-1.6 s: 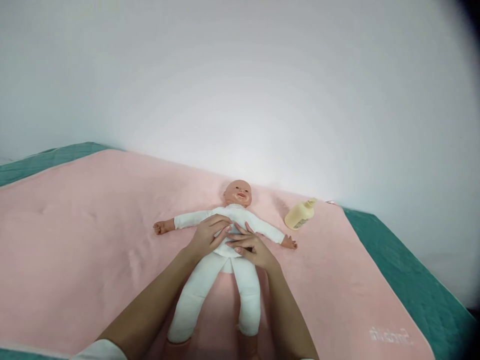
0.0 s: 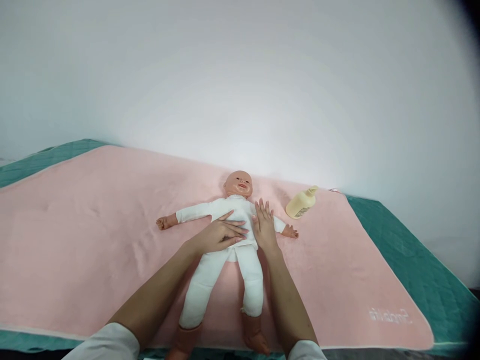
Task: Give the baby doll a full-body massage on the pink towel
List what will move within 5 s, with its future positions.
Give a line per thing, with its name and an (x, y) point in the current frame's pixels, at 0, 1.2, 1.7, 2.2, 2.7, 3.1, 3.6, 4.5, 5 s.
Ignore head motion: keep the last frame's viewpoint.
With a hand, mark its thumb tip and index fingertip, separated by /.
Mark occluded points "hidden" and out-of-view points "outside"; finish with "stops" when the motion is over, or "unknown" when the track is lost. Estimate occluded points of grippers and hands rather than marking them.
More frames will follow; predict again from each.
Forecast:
left hand: (240, 238)/(247, 244) (230, 214)/(233, 202) (219, 208)/(223, 200) (218, 209)/(223, 200) (218, 209)/(224, 201) (219, 209)/(224, 201) (219, 210)/(224, 201) (239, 247)/(247, 245) (239, 241)/(248, 233)

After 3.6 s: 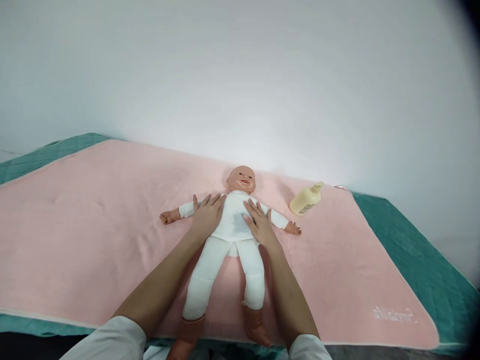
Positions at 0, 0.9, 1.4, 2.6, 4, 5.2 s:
left hand: (222, 205)/(227, 196) (242, 243)/(249, 240) (242, 237)/(251, 229) (230, 211)/(233, 197) (225, 206)/(229, 197) (225, 207)/(229, 196)
right hand: (245, 216)/(244, 203) (252, 213)/(252, 202) (253, 213)/(251, 203) (252, 213)/(251, 203) (238, 233)/(228, 227) (247, 214)/(248, 203)

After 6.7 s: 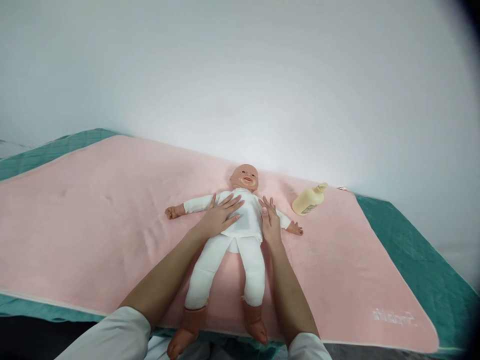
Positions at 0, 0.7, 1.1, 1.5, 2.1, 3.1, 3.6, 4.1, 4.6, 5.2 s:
left hand: (240, 216)/(245, 202) (225, 202)/(229, 192) (223, 202)/(227, 192) (223, 202)/(227, 193) (224, 202)/(227, 193) (224, 202)/(228, 193) (224, 202)/(229, 193) (225, 202)/(229, 193) (223, 202)/(227, 193) (179, 219)/(190, 219)

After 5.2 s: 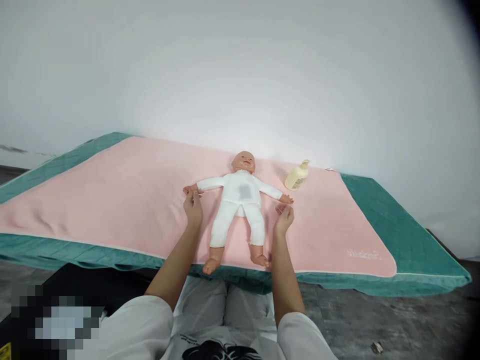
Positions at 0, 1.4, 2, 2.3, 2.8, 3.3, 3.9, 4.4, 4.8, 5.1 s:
left hand: (195, 191)/(203, 193) (187, 178)/(188, 179) (188, 178)/(189, 178) (189, 178)/(189, 179) (188, 178)/(190, 179) (198, 178)/(193, 177) (235, 199)/(235, 189) (238, 202)/(243, 195) (233, 199)/(235, 191) (215, 183)/(211, 175)
right hand: (288, 205)/(282, 204) (294, 205)/(291, 200) (296, 198)/(293, 196) (293, 192)/(290, 194) (293, 193)/(290, 193) (292, 187)/(293, 185) (254, 199)/(253, 191) (251, 203)/(246, 195) (257, 198)/(256, 190) (279, 187)/(282, 183)

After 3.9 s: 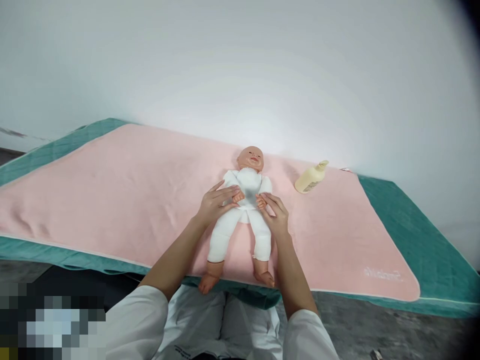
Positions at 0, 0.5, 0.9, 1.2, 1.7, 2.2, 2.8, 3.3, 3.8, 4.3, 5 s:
left hand: (239, 205)/(240, 194) (242, 208)/(248, 201) (237, 204)/(239, 195) (216, 185)/(212, 176) (183, 174)/(187, 174) (184, 177)/(186, 177) (203, 177)/(196, 171) (240, 203)/(239, 190) (241, 207)/(245, 199) (238, 204)/(241, 194) (186, 173)/(190, 172)
right hand: (261, 206)/(261, 197) (257, 210)/(252, 202) (264, 205)/(264, 196) (291, 193)/(295, 188) (305, 194)/(302, 194) (304, 196)/(300, 196) (296, 194)/(299, 190) (261, 206)/(261, 197) (253, 213)/(252, 203) (257, 210)/(256, 201) (300, 197)/(304, 193)

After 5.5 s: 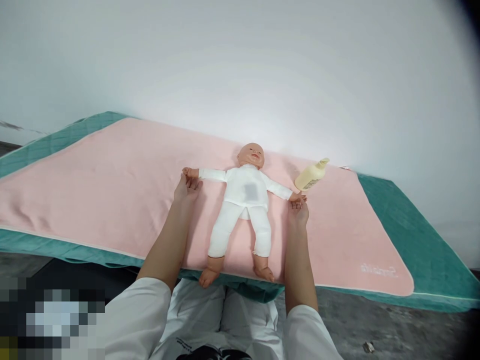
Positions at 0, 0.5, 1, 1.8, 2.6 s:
left hand: (182, 172)/(189, 173) (181, 172)/(188, 172) (190, 171)/(191, 170) (240, 204)/(243, 192) (240, 210)/(250, 195)
right hand: (301, 198)/(300, 196) (303, 196)/(296, 195) (303, 195)/(303, 193) (262, 207)/(264, 198) (255, 211)/(254, 201)

